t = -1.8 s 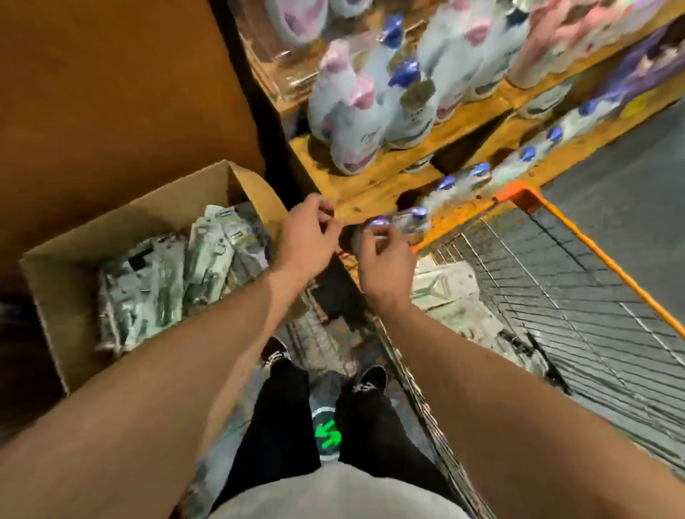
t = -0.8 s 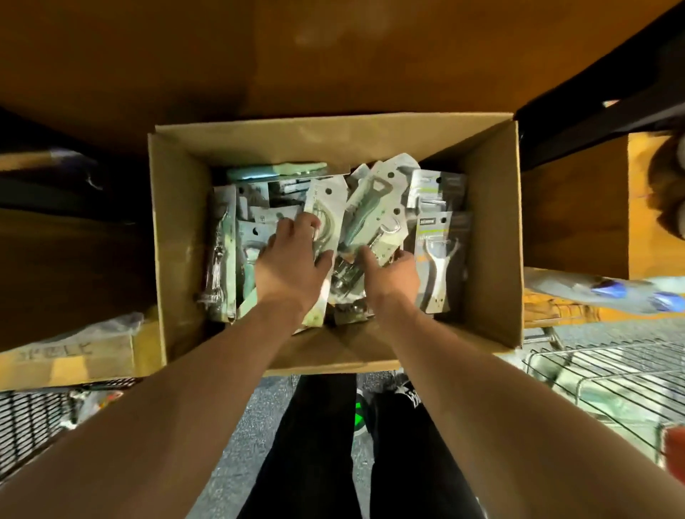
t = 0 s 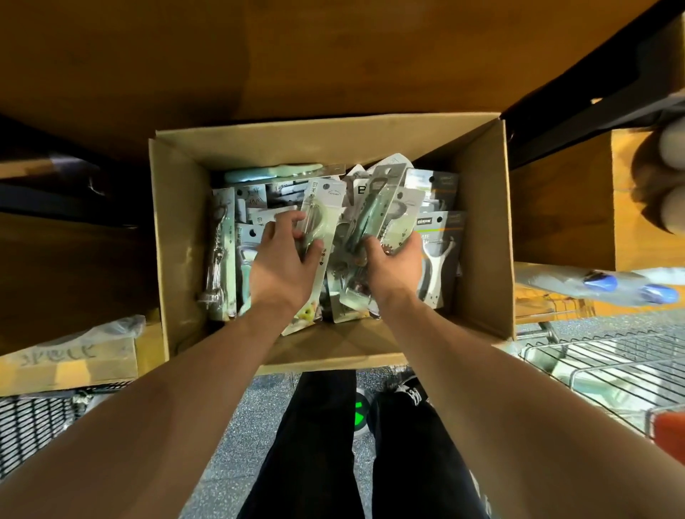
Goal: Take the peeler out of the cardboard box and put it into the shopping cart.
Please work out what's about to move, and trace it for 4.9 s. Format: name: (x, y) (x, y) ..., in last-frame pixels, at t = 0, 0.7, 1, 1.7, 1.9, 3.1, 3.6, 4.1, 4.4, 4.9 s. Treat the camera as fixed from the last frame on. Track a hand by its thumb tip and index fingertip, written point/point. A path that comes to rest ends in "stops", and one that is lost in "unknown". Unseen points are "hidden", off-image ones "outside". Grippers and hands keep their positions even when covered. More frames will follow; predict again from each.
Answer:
green carded kitchen tool: (316, 244) (420, 226) (637, 276) (589, 440) (570, 440) hidden hidden hidden hidden hidden
bunch of green carded openers: (375, 233) (544, 291) outside outside outside hidden hidden hidden hidden hidden
carded dark green bottle opener: hidden hidden hidden hidden hidden (376, 262) (370, 258) (352, 233) (353, 237) (420, 237)
bunch of gray carded white peelers: (435, 260) hidden hidden hidden hidden (438, 251) (416, 243) (411, 243) (414, 242) (516, 267)
left hand: (317, 238)/(302, 215) (479, 258)/(460, 217) outside (681, 506)/outside (655, 501)/(655, 479) (355, 273)/(352, 250) (368, 273)/(363, 236) (361, 244)/(330, 210) (366, 240)/(333, 210) (436, 243)/(405, 203)
right hand: (373, 238)/(394, 240) (549, 290)/(583, 266) outside outside outside (428, 252)/(450, 244) (411, 248)/(446, 232) (393, 245)/(439, 237) (390, 241)/(430, 239) (476, 248)/(529, 243)

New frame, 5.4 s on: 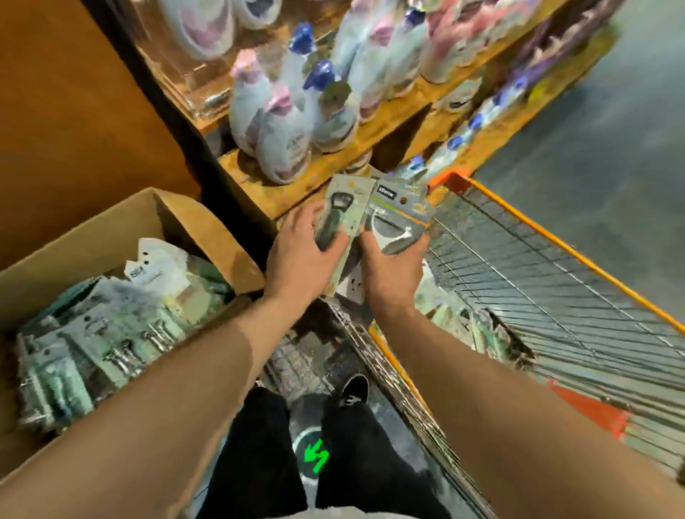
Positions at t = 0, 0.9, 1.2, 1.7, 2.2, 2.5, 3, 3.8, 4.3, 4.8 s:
carded teal bottle opener: (59, 383) (59, 383) (59, 383) (59, 383) (66, 380) (69, 378) (91, 363) (73, 355) (70, 355) (71, 345)
bunch of carded metal corkscrews: (126, 340) (126, 340) (126, 340) (126, 340) (139, 338) (141, 337) (141, 334) (125, 334) (120, 337) (122, 328)
left hand: (343, 228)/(323, 207) (402, 236)/(393, 240) (239, 218)/(240, 226) (66, 354)/(64, 351) (48, 377)/(33, 363) (43, 376)/(40, 360) (91, 362)/(68, 358) (71, 351)/(59, 355) (67, 351)/(56, 355) (73, 342)/(63, 344)
right hand: (363, 229)/(402, 226) (403, 264)/(403, 263) (264, 241)/(266, 236) (118, 332)/(125, 328) (108, 366)/(140, 338) (118, 371)/(139, 348) (106, 357)/(148, 312) (105, 323)/(125, 317) (87, 319)/(137, 300) (103, 314)/(128, 304)

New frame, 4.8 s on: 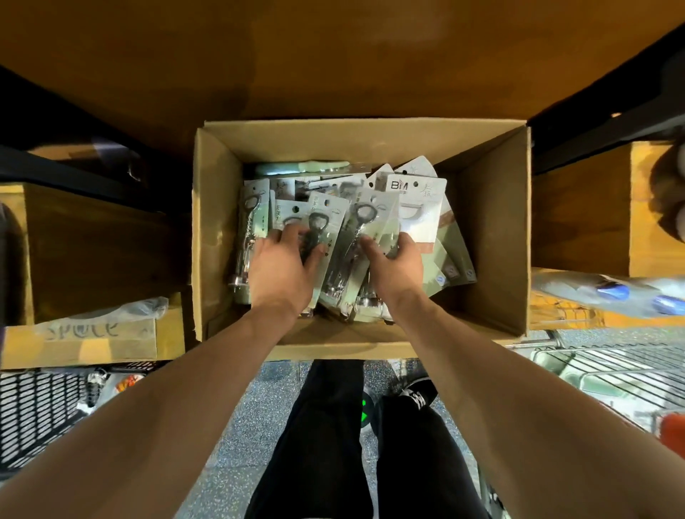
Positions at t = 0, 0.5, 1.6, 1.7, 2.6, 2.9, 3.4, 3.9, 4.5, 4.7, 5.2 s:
carded teal bottle opener: (318, 244) (613, 262) outside outside hidden hidden hidden hidden hidden hidden hidden
bunch of carded metal corkscrews: (361, 255) (653, 313) outside outside hidden hidden hidden hidden hidden hidden hidden
carded metal corkscrew: (287, 230) (287, 230) (287, 230) (287, 230) (287, 230) (290, 249) (297, 256) (317, 259) (321, 256) (332, 255) (386, 233)
BM peeler packs with yellow handle: (412, 230) (412, 230) (412, 230) (412, 230) (412, 230) (409, 233) (401, 231) (403, 232) (427, 222) (429, 219) (499, 221)
left hand: (322, 244)/(306, 231) (615, 258)/(588, 226) outside/(667, 502) outside (380, 249)/(375, 243) (326, 255)/(314, 228) (304, 246)/(314, 217) (327, 243)/(335, 217) (331, 246)/(320, 219) (343, 240)/(335, 210) (404, 232)/(397, 201)
right hand: (365, 235)/(381, 233) (666, 288)/(674, 290) outside outside (446, 263)/(444, 259) (409, 258)/(427, 243) (415, 233)/(425, 228) (408, 237)/(420, 234) (437, 234)/(442, 232) (438, 230)/(445, 227) (508, 240)/(521, 229)

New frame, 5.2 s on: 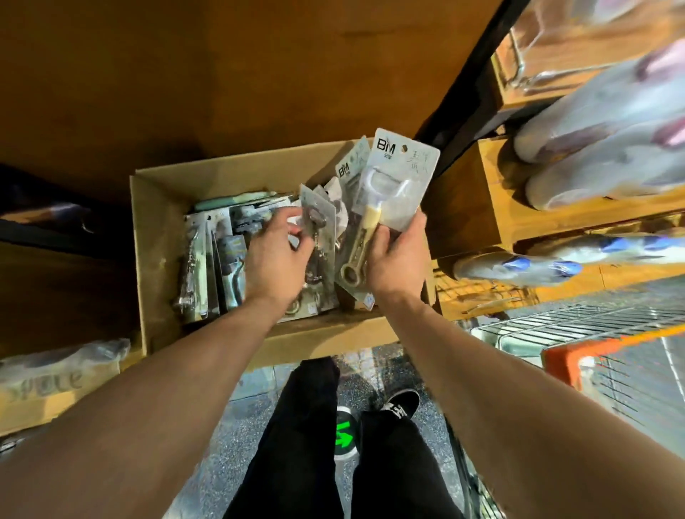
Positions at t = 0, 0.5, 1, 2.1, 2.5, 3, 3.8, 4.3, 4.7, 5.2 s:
carded metal corkscrew: (318, 244) (362, 241) (344, 255) (344, 255) (344, 255) (333, 256) (311, 248) (305, 263) (326, 256) (325, 252)
BM peeler packs with yellow handle: (380, 212) (486, 242) outside hidden hidden hidden hidden hidden hidden hidden
left hand: (308, 232)/(300, 209) (393, 241)/(394, 229) outside (615, 281)/(605, 277) (320, 259)/(321, 256) (283, 257)/(271, 236) (274, 258)/(273, 230) (269, 253)/(268, 228) (273, 266)/(282, 229) (277, 248)/(270, 221)
right hand: (387, 225)/(398, 215) (493, 256)/(510, 249) outside (642, 329)/(628, 327) (363, 246)/(366, 240) (329, 255)/(363, 247) (306, 229)/(317, 237) (301, 253)/(317, 248) (322, 248)/(348, 230) (318, 244)/(331, 245)

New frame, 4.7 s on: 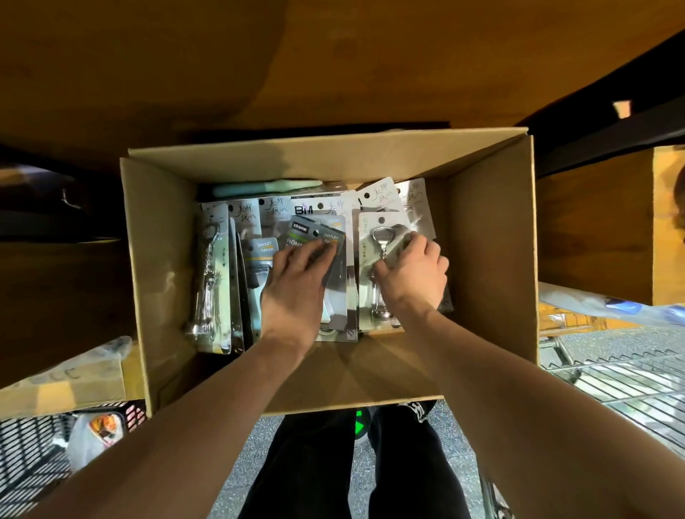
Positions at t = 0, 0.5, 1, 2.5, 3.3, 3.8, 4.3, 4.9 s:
carded metal corkscrew: (380, 273) (381, 271) (399, 278) outside hidden hidden hidden hidden
gray carded white peeler: (314, 273) (316, 272) (334, 277) outside hidden hidden hidden hidden
green carded metal corkscrew: (211, 278) (211, 278) (211, 278) (211, 278) (211, 278) (222, 267) (232, 264) (267, 261)
left hand: (312, 283)/(329, 236) (321, 262)/(314, 224) (327, 275)/(335, 233) outside (612, 352)/(602, 330) (244, 307)/(217, 269) (248, 299)/(231, 266) (280, 296)/(269, 263)
right hand: (376, 261)/(410, 239) (373, 260)/(388, 259) (398, 255)/(424, 251) outside outside/(671, 384) (317, 299)/(319, 293) (293, 285)/(294, 291) (328, 272)/(330, 278)

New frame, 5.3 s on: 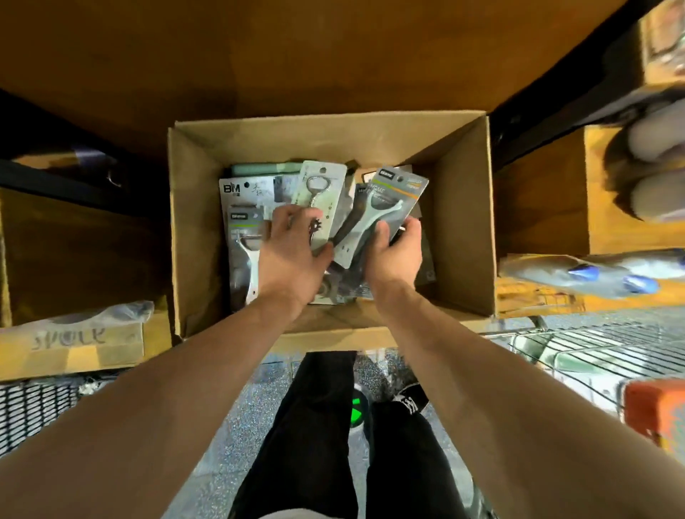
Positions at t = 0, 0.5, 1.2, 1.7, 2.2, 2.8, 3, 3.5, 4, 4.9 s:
green carded metal corkscrew: (317, 219) outside outside hidden hidden hidden hidden hidden hidden hidden
pair of gray carded white peelers: (375, 222) outside outside hidden hidden hidden hidden hidden hidden hidden
corkscrew and gray peeler packs: (257, 251) (257, 251) (257, 251) (257, 251) (257, 251) (271, 250) (277, 252) (280, 252) (293, 253) (477, 213)
BM peeler pack with green handle: hidden (327, 232) (327, 232) (327, 232) (327, 232) (327, 232) (320, 235) (322, 236) (324, 236) (592, 251)
left hand: (327, 243)/(319, 214) (643, 329)/(670, 275) outside outside (560, 287)/(558, 282) (276, 258)/(250, 234) (276, 252)/(251, 237) (280, 242)/(259, 230) (285, 237)/(270, 234) (521, 247)/(498, 214)
right hand: (387, 224)/(391, 221) outside outside outside (636, 320)/(623, 318) (335, 254)/(339, 246) (332, 250)/(348, 232) (335, 236)/(335, 236) (340, 236)/(340, 236) (668, 285)/(630, 283)

